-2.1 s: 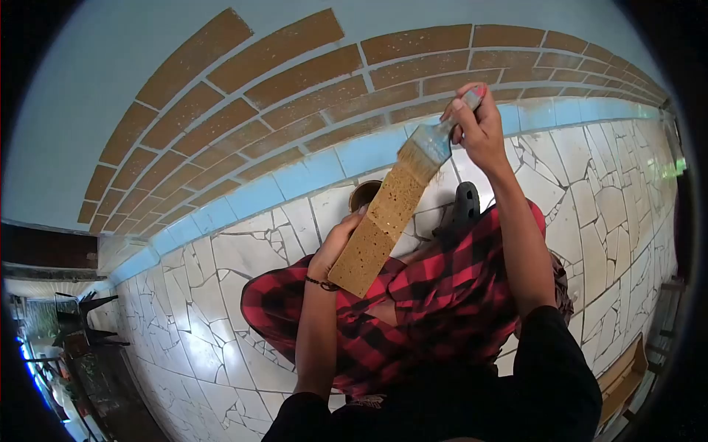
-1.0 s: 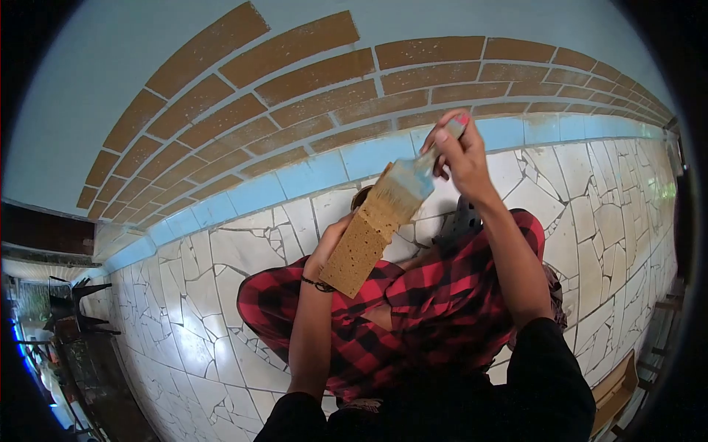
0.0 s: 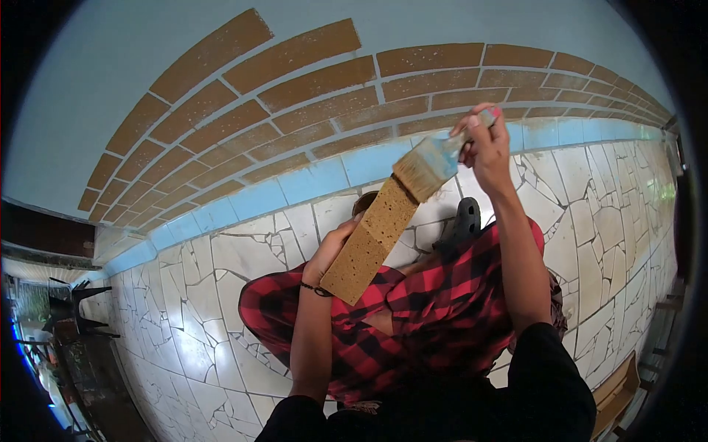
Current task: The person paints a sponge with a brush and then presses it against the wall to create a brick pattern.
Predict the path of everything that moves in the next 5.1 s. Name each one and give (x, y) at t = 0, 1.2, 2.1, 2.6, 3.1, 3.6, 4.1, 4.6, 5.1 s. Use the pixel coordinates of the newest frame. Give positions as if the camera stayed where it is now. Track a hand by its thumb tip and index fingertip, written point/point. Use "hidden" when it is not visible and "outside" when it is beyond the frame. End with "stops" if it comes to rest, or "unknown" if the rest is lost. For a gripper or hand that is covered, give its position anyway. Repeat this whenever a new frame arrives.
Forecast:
yellow sponge block with black backing: (371, 240) (372, 241) (351, 211) (341, 214) (329, 209) (369, 226) (353, 211) (334, 208) (337, 211)
wide paintbrush with red-tipped handle: (445, 154) (452, 151) (378, 270) (371, 289) (379, 283) (420, 186) (386, 252) (371, 265) (379, 260)
left hand: (354, 219)/(379, 218) (354, 220)/(378, 223) (325, 203)/(342, 197) (317, 205)/(338, 199) (303, 205)/(322, 196) (348, 206)/(370, 204) (325, 203)/(344, 197) (313, 205)/(330, 196) (314, 209)/(332, 202)
right hand: (474, 113)/(473, 107) (475, 118)/(476, 110) (394, 294)/(389, 288) (383, 314)/(380, 309) (397, 298)/(396, 287) (436, 183)/(442, 163) (390, 283)/(390, 274) (391, 296)/(386, 288) (394, 288)/(394, 280)

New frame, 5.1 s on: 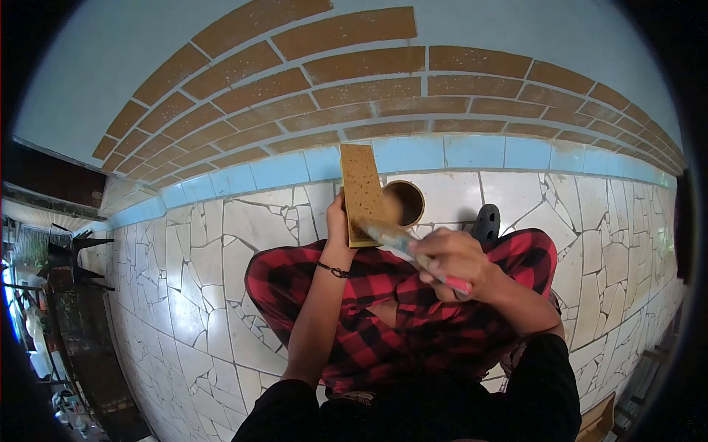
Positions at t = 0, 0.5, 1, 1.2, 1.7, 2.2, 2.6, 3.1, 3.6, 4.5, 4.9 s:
yellow sponge block with black backing: (362, 194) (371, 197) (381, 199) (390, 204) (406, 227) (392, 216) (404, 228) (388, 209) (396, 218) (390, 211) (389, 204)
wide paintbrush with red-tipped handle: (407, 248) (399, 271) (431, 228) (415, 222) (464, 179) (409, 273) (483, 169) (417, 256) (473, 173) (436, 197) (430, 236)
left hand: (340, 189)/(358, 184) (347, 185)/(370, 182) (356, 187)/(379, 185) (368, 187)/(391, 187) (393, 198)/(412, 203) (374, 195)/(395, 192) (392, 202)/(411, 203) (369, 188)/(387, 181) (379, 193)/(399, 193) (373, 190)/(394, 188) (367, 184)/(385, 180)
right hand: (416, 279)/(420, 269) (406, 301)/(407, 294) (439, 250)/(442, 242) (424, 259)/(416, 247) (482, 167)/(488, 149) (416, 285)/(414, 269) (496, 170)/(507, 155) (431, 264)/(426, 253) (482, 179)/(494, 170) (452, 212)/(454, 206) (450, 220)/(447, 204)

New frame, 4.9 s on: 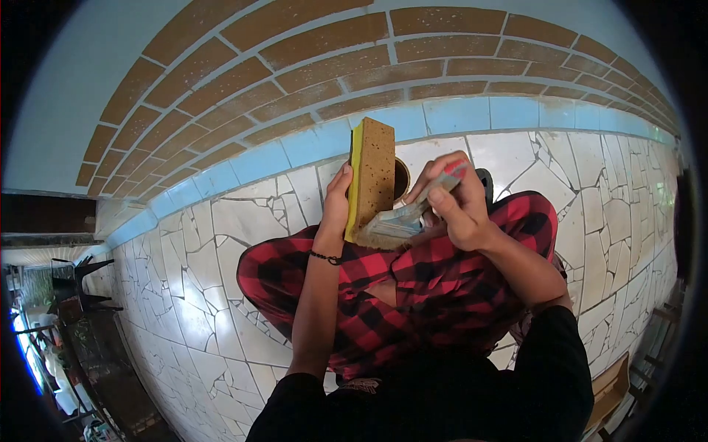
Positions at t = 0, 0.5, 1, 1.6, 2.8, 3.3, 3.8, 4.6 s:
yellow sponge block with black backing: (372, 181) (381, 193) (357, 179) (373, 193) (368, 196) (373, 197) (379, 193) (326, 172)
wide paintbrush with red-tipped handle: (412, 213) (464, 125) (395, 226) (396, 205) (422, 195) (400, 211) (422, 181) (433, 144)
left hand: (345, 164)/(364, 156) (358, 171)/(385, 170) (333, 165)/(357, 159) (350, 170)/(368, 163) (345, 170)/(369, 164) (351, 173)/(371, 165) (357, 170)/(378, 164) (297, 171)/(315, 159)
right hand: (432, 193)/(427, 176) (478, 134)/(490, 119) (426, 219)/(429, 189) (408, 240)/(400, 236) (449, 188)/(456, 169) (403, 248)/(393, 245) (442, 165)/(441, 149) (466, 121)/(466, 117)

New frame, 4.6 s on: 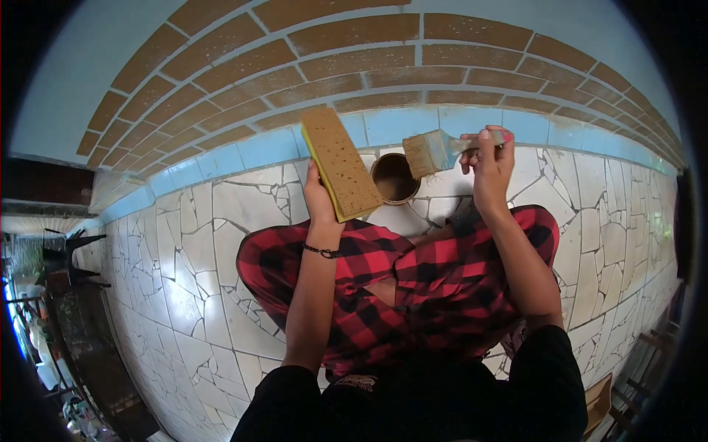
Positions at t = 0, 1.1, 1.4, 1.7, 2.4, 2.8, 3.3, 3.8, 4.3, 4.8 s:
yellow sponge block with black backing: (340, 164) (322, 164) (323, 164) (333, 163) (379, 186) (389, 199) (391, 197) (394, 196) (396, 194) (396, 212)
wide paintbrush with red-tipped handle: (450, 148) (409, 165) (409, 167) (421, 164) (426, 177) (438, 165) (436, 171) (430, 189) (427, 203) (465, 160)
left hand: (311, 160)/(330, 150) (297, 163)/(311, 150) (300, 162)/(314, 149) (305, 158)/(324, 148) (359, 172)/(381, 174) (374, 180)/(397, 185) (375, 181)/(397, 184) (378, 178)/(398, 181) (379, 176)/(400, 177) (383, 183)/(406, 190)
right hand: (486, 129)/(485, 127) (416, 149)/(421, 142) (421, 141)/(425, 143) (447, 143)/(446, 148) (470, 131)/(459, 126) (476, 123)/(471, 121) (473, 132)/(472, 124) (463, 144)/(459, 136) (455, 163)/(456, 148) (497, 134)/(504, 124)

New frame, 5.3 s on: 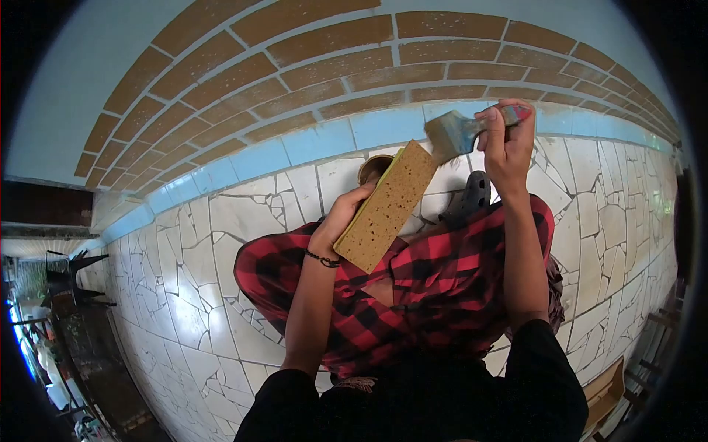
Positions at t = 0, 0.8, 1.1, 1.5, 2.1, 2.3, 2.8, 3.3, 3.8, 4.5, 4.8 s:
yellow sponge block with black backing: (386, 207) (375, 193) (376, 198) (373, 194) (387, 204) (382, 199) (370, 185) (380, 197) (320, 170) (350, 169) (356, 167)
wide paintbrush with red-tipped handle: (470, 130) (397, 181) (413, 157) (408, 167) (450, 147) (433, 151) (420, 175) (461, 140) (390, 171) (400, 164) (384, 175)
left hand: (367, 186)/(392, 181) (357, 176)/(376, 164) (359, 178)/(380, 163) (352, 177)/(373, 162) (373, 186)/(391, 175) (366, 181)/(386, 167) (347, 172)/(367, 157) (362, 179)/(379, 166) (296, 167)/(300, 148) (338, 179)/(326, 159) (362, 180)/(316, 162)
right hand: (490, 110)/(499, 102) (407, 205)/(402, 198) (416, 179)/(417, 173) (404, 198)/(406, 189) (459, 139)/(466, 122) (444, 164)/(440, 166) (418, 209)/(422, 210) (479, 133)/(486, 123) (416, 152)/(418, 155) (410, 163)/(426, 157) (458, 210)/(479, 207)

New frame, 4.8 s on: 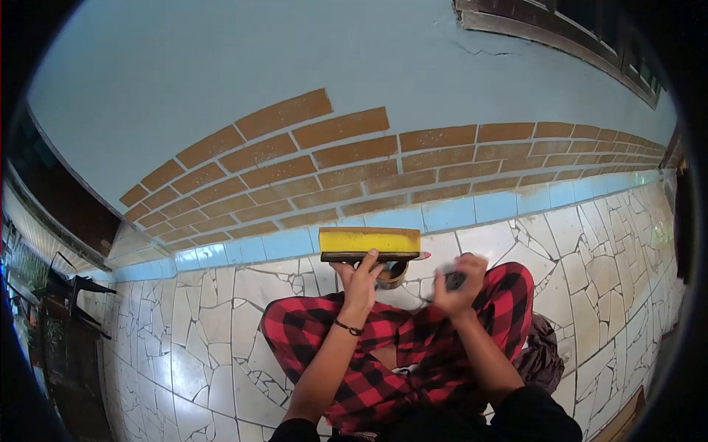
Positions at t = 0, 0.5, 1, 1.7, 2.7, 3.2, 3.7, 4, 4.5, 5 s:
yellow sponge block with black backing: (370, 244) (459, 186) (473, 94) (434, 117) stops
left hand: (373, 252)/(341, 240) (465, 192)/(441, 180) (430, 166)/(420, 131) (422, 181)/(399, 134) stops
right hand: (442, 270)/(455, 263) (498, 209)/(500, 206) (517, 124)/(518, 89) (477, 136)/(471, 108) (475, 136)/(468, 109) (473, 136)/(465, 109) unknown

